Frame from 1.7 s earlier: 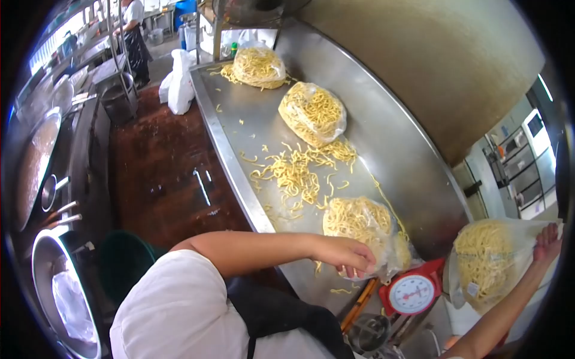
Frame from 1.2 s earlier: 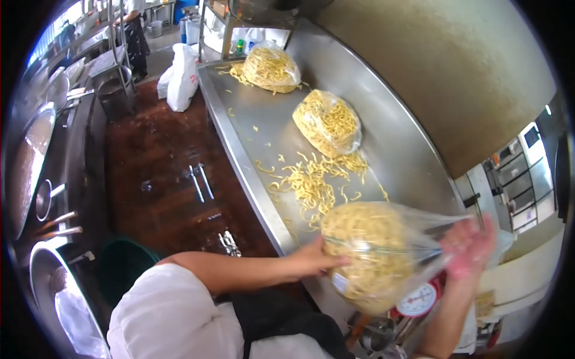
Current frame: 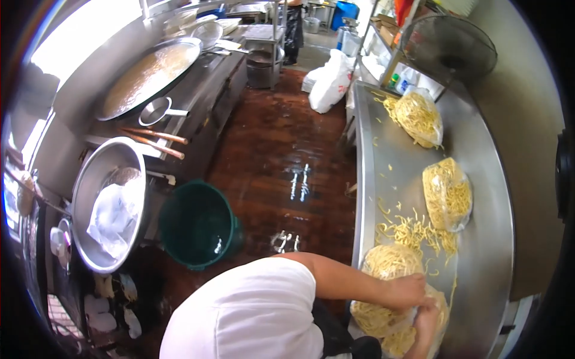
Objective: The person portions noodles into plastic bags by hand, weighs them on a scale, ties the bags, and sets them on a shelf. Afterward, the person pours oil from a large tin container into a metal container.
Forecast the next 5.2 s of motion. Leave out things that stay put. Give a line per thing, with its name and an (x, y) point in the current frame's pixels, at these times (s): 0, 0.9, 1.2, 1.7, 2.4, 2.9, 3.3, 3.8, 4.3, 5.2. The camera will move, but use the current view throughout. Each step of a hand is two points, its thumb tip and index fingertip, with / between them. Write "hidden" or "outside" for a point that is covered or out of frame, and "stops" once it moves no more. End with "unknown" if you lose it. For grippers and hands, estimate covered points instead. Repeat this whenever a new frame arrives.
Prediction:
clear plastic bag of yellow noodles: (388, 285) (398, 288) (404, 290) (401, 290) (402, 296) (404, 289) (401, 289) (397, 289) (395, 291) (402, 293)
left hand: (410, 305)/(415, 300) (385, 286)/(387, 287) (430, 292)/(438, 281) (417, 307)/(429, 302) (405, 270)/(417, 272) (427, 299)/(436, 289) (413, 302)/(425, 297) (406, 305)/(415, 303) (401, 281)/(407, 282) (406, 299)/(415, 298)
right hand: (421, 301)/(416, 307) (429, 293)/(418, 308) (384, 323)/(386, 327) (420, 310)/(415, 310) (418, 299)/(407, 309) (404, 320)/(406, 320) (415, 310)/(420, 304) (412, 306)/(405, 303) (400, 309)/(399, 312) (415, 301)/(409, 298)

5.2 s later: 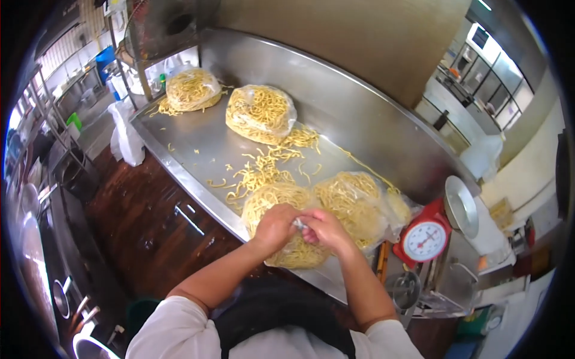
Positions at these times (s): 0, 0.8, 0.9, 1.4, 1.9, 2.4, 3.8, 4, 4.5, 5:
clear plastic bag of yellow noodles: (286, 225) (279, 227) (278, 228) (279, 227) (279, 228) (276, 228) hidden (187, 358) hidden hidden
left hand: (295, 225)/(300, 216) (296, 217)/(300, 209) (293, 223)/(302, 211) (296, 227)/(300, 215) (292, 234)/(286, 231) (292, 226)/(292, 230) unknown
right hand: (304, 217)/(298, 219) (302, 222)/(304, 216) (301, 222)/(302, 215) (304, 216)/(302, 221) (300, 231)/(297, 231) (299, 206)/(303, 219) unknown

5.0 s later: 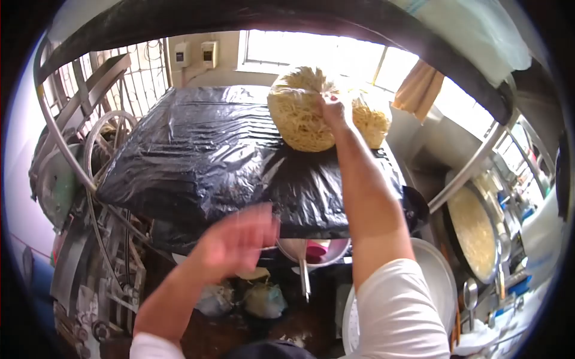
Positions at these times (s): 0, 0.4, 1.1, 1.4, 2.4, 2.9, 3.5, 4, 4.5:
left hand: (252, 251)/(261, 214) (245, 296)/(261, 292) outside unknown
right hand: (316, 91)/(327, 96) (304, 139)/(311, 129) outside unknown

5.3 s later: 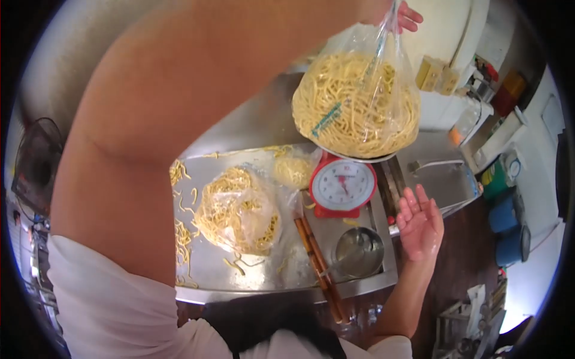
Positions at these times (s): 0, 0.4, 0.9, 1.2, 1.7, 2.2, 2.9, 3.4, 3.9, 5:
handful of loose yellow noodles: hidden hidden (172, 176) (172, 176) (172, 176) (159, 204) (159, 210) (132, 224) (141, 215) (157, 236)

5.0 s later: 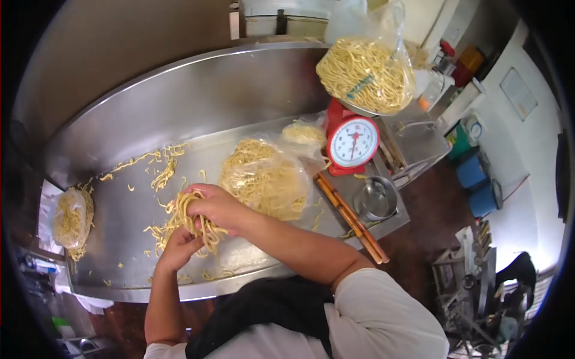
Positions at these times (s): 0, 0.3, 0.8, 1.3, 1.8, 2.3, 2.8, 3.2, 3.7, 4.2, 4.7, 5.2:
clear plastic bag of yellow noodles: (367, 74) (367, 74) (367, 74) (367, 74) (367, 74) (370, 75) (371, 65) (332, 98) (182, 292) (182, 283) (191, 269) (189, 277)
handful of loose yellow noodles: (198, 218) (237, 209) (282, 188) (237, 243) (252, 249) stops
left hand: (207, 243)/(207, 231) (221, 226)/(222, 224) (272, 182)/(267, 173) (201, 237)/(198, 232) (225, 230)/(220, 222) (247, 248)/(238, 241) (238, 285)/(228, 278) (230, 297)/(203, 266) (184, 318)/(134, 304) (174, 281)/(172, 275) (178, 287)/(171, 278) (184, 302)/(184, 298)
right hand: (190, 211)/(178, 202) (234, 206)/(225, 197) (271, 194)/(263, 187) (241, 246)/(235, 238) (387, 85)/(384, 81) (392, 13)/(390, 20) outside unknown

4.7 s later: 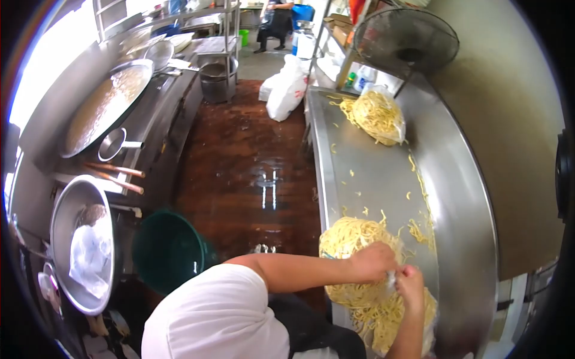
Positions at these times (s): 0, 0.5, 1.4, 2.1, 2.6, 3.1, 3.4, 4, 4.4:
left hand: (386, 274)/(394, 269) (385, 285)/(385, 283) (394, 282)/(401, 279) (384, 279)/(391, 275) (349, 254)/(361, 252) (387, 270)/(399, 264) (385, 270)/(398, 265) (377, 263)/(383, 260) (386, 270)/(396, 262)
right hand: (397, 272)/(394, 276) (403, 262)/(395, 273) (404, 283)/(408, 278) (402, 276)/(391, 280) (394, 261)/(389, 275) (399, 276)/(402, 275) (393, 269)/(392, 269) (385, 279)/(384, 286) (395, 273)/(399, 268)

